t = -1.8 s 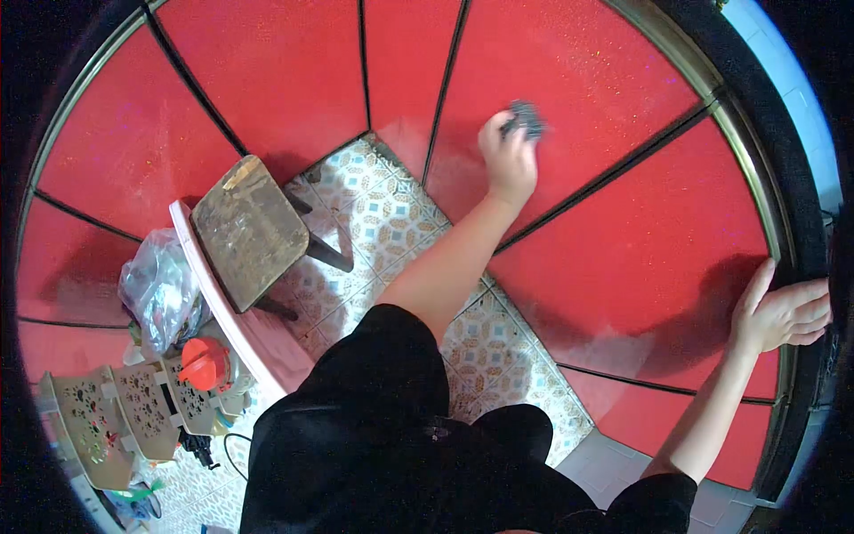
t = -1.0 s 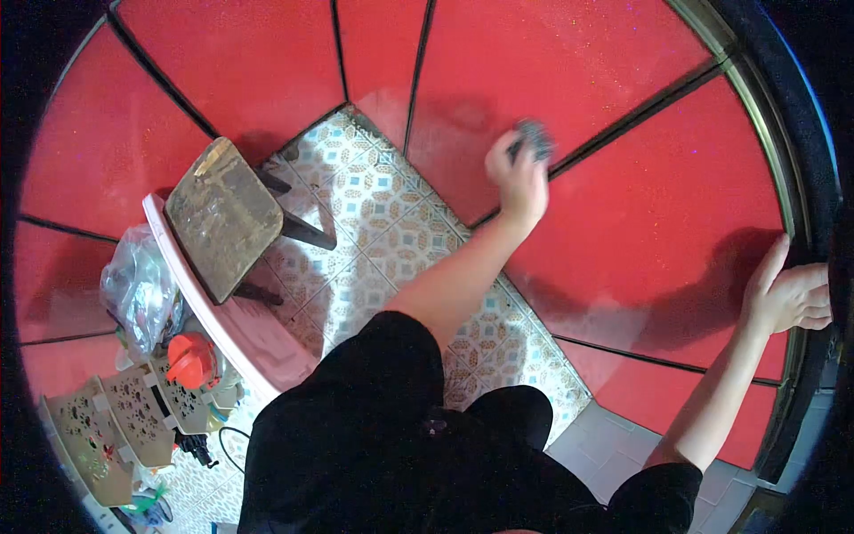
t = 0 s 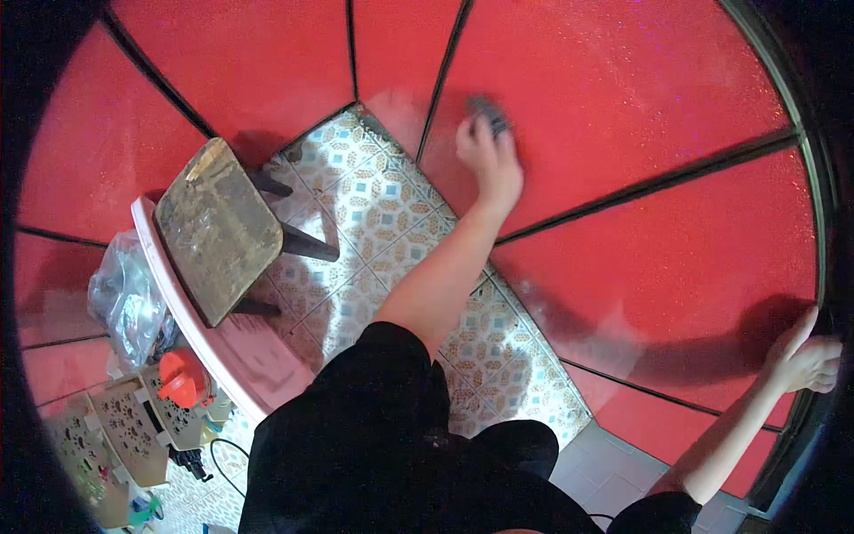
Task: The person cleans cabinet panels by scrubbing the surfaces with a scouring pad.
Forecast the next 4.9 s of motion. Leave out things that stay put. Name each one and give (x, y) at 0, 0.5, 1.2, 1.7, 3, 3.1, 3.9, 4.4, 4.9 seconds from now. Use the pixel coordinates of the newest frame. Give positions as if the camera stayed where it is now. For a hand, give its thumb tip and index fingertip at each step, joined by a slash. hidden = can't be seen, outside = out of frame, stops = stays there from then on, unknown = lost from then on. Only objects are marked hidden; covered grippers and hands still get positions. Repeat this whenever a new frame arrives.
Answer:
steel wool scouring pad: (488, 117) (443, 127) (429, 130) (478, 234) (439, 127) (428, 138) (448, 142) (458, 159) (501, 253)
left hand: (501, 136)/(480, 115) (462, 133)/(444, 120) (442, 132)/(428, 126) (478, 219)/(478, 218) (455, 130)/(445, 124) (441, 141)/(432, 139) (458, 148)/(449, 138) (466, 171)/(451, 160) (496, 224)/(503, 226)

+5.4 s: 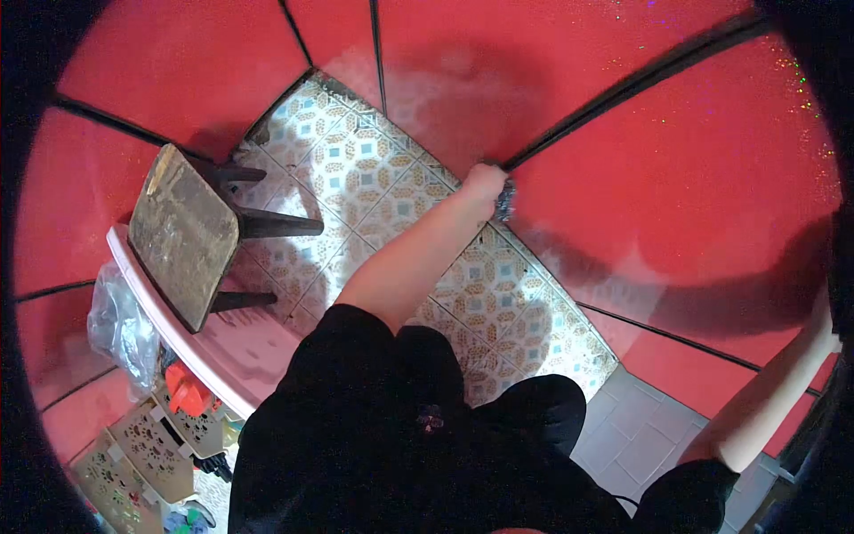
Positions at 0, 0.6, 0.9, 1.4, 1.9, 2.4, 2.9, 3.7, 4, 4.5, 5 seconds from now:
steel wool scouring pad: (502, 199) (450, 169) (436, 154) (457, 176) (473, 186) (440, 160) (437, 158) (412, 142) (427, 155) (463, 175) (468, 192)
left hand: (505, 170)/(512, 174) (462, 176)/(459, 170) (451, 169)/(447, 171) (472, 186)/(468, 185) (474, 191)/(471, 177) (462, 180)/(457, 169) (442, 158)/(434, 153) (423, 150)/(416, 139) (427, 156)/(419, 146) (474, 185)/(466, 175) (485, 182)/(462, 179)

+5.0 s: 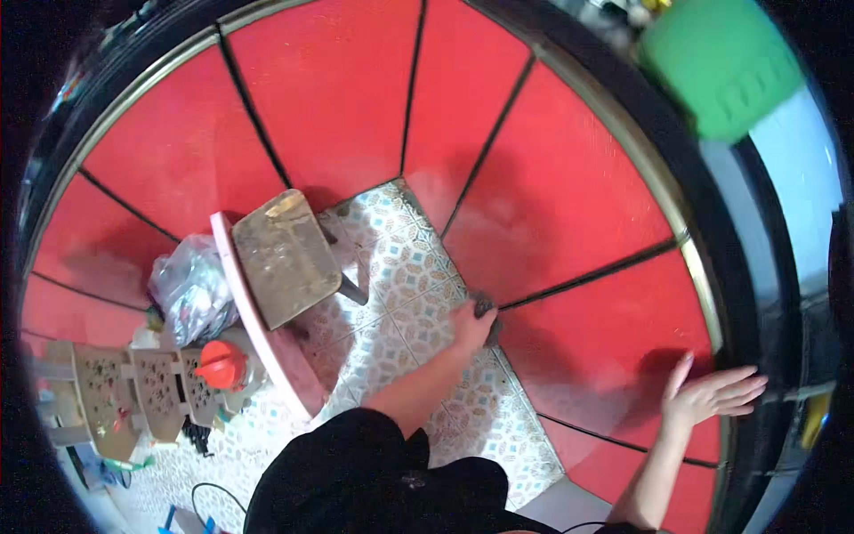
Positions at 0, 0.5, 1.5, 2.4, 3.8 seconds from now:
steel wool scouring pad: (484, 314) (448, 297) outside (500, 27) (424, 8)
left hand: (495, 311)/(482, 305) (443, 303)/(469, 295) (243, 183)/(264, 177) (245, 271)/(263, 265) (305, 282)/(281, 262)
right hand: (698, 349)/(756, 365) (487, 411)/(408, 302) (431, 9)/outside (496, 51)/(502, 33) (434, 18)/(432, 10)

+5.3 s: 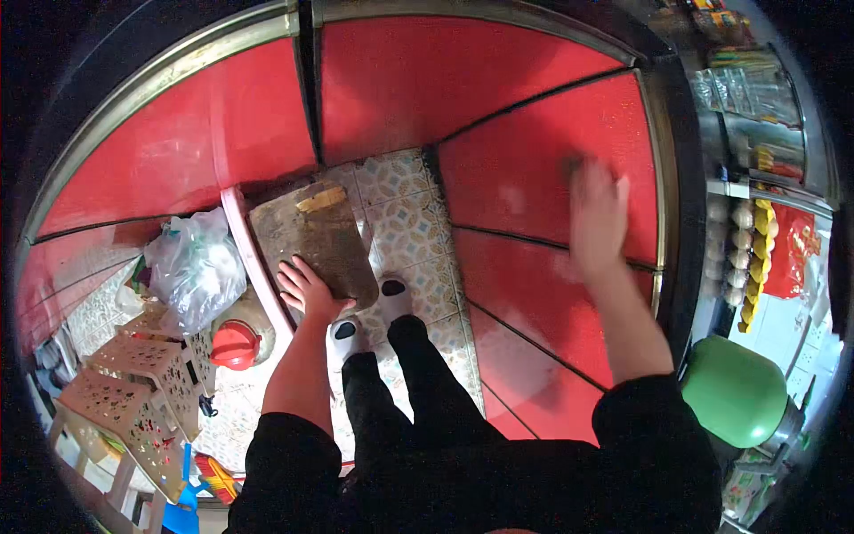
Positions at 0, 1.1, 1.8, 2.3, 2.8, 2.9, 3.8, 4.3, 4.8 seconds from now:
steel wool scouring pad: (576, 170) (598, 133) (524, 181) (483, 225) hidden hidden hidden (440, 153) (497, 120)
right hand: (574, 203)/(575, 180) (595, 182)/(591, 176) (518, 212)/(515, 199) (481, 230)/(481, 225) (460, 216)/(462, 215) (466, 173)/(468, 171) (447, 193)/(449, 191) (438, 166)/(441, 161) (497, 134)/(500, 130)

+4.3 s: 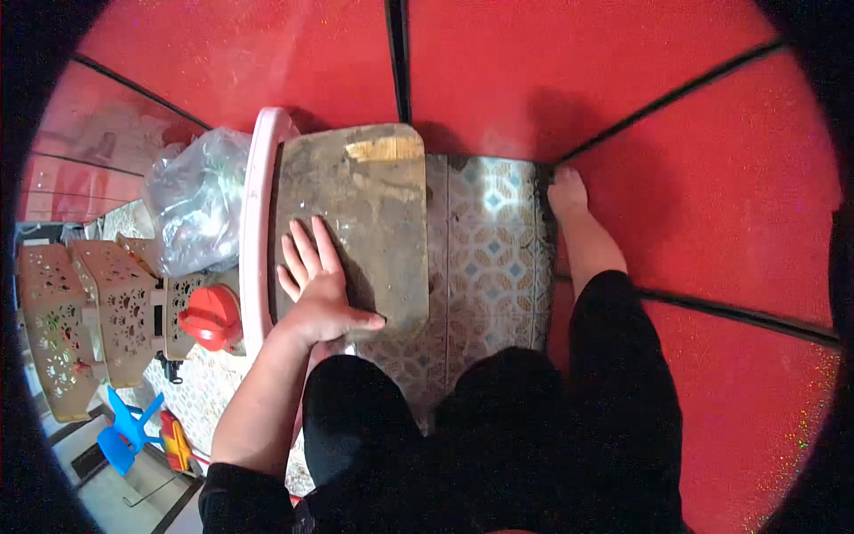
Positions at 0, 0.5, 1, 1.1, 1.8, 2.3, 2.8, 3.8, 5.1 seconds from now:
steel wool scouring pad: (559, 175) (652, 113) (693, 103) (641, 138) (578, 244) (672, 189) (654, 239) (569, 255) (555, 261)
right hand: (555, 191)/(558, 187) (652, 130)/(653, 131) (698, 124)/(697, 122) (638, 160)/(641, 159) (573, 243)/(577, 240) (680, 204)/(680, 202) (656, 249)/(656, 249) (571, 237)/(572, 235) (553, 246)/(556, 238)

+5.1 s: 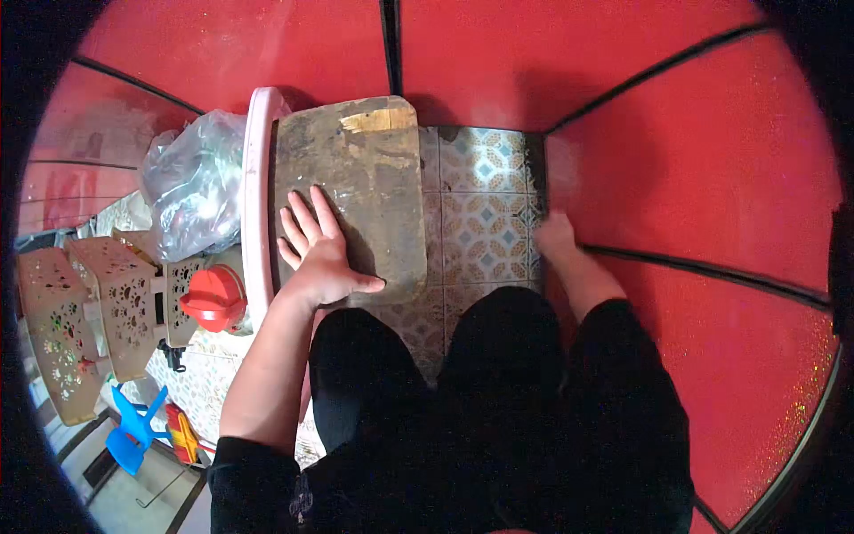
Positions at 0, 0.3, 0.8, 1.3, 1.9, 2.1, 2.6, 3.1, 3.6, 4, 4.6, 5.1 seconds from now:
steel wool scouring pad: (547, 227) (550, 135) (546, 168) (562, 132) (737, 39) (625, 115) (695, 66) (599, 228) (622, 282) (755, 237) (689, 236) (718, 210)
right hand: (544, 212)/(548, 205) (544, 155)/(547, 152) (540, 185)/(544, 181) (558, 145)/(561, 141) (743, 56)/(742, 52) (630, 127)/(631, 124) (695, 85)/(693, 83) (616, 238)/(608, 204) (629, 280)/(628, 268) (607, 305)/(600, 300) (631, 322)/(633, 317) (643, 334)/(647, 329)

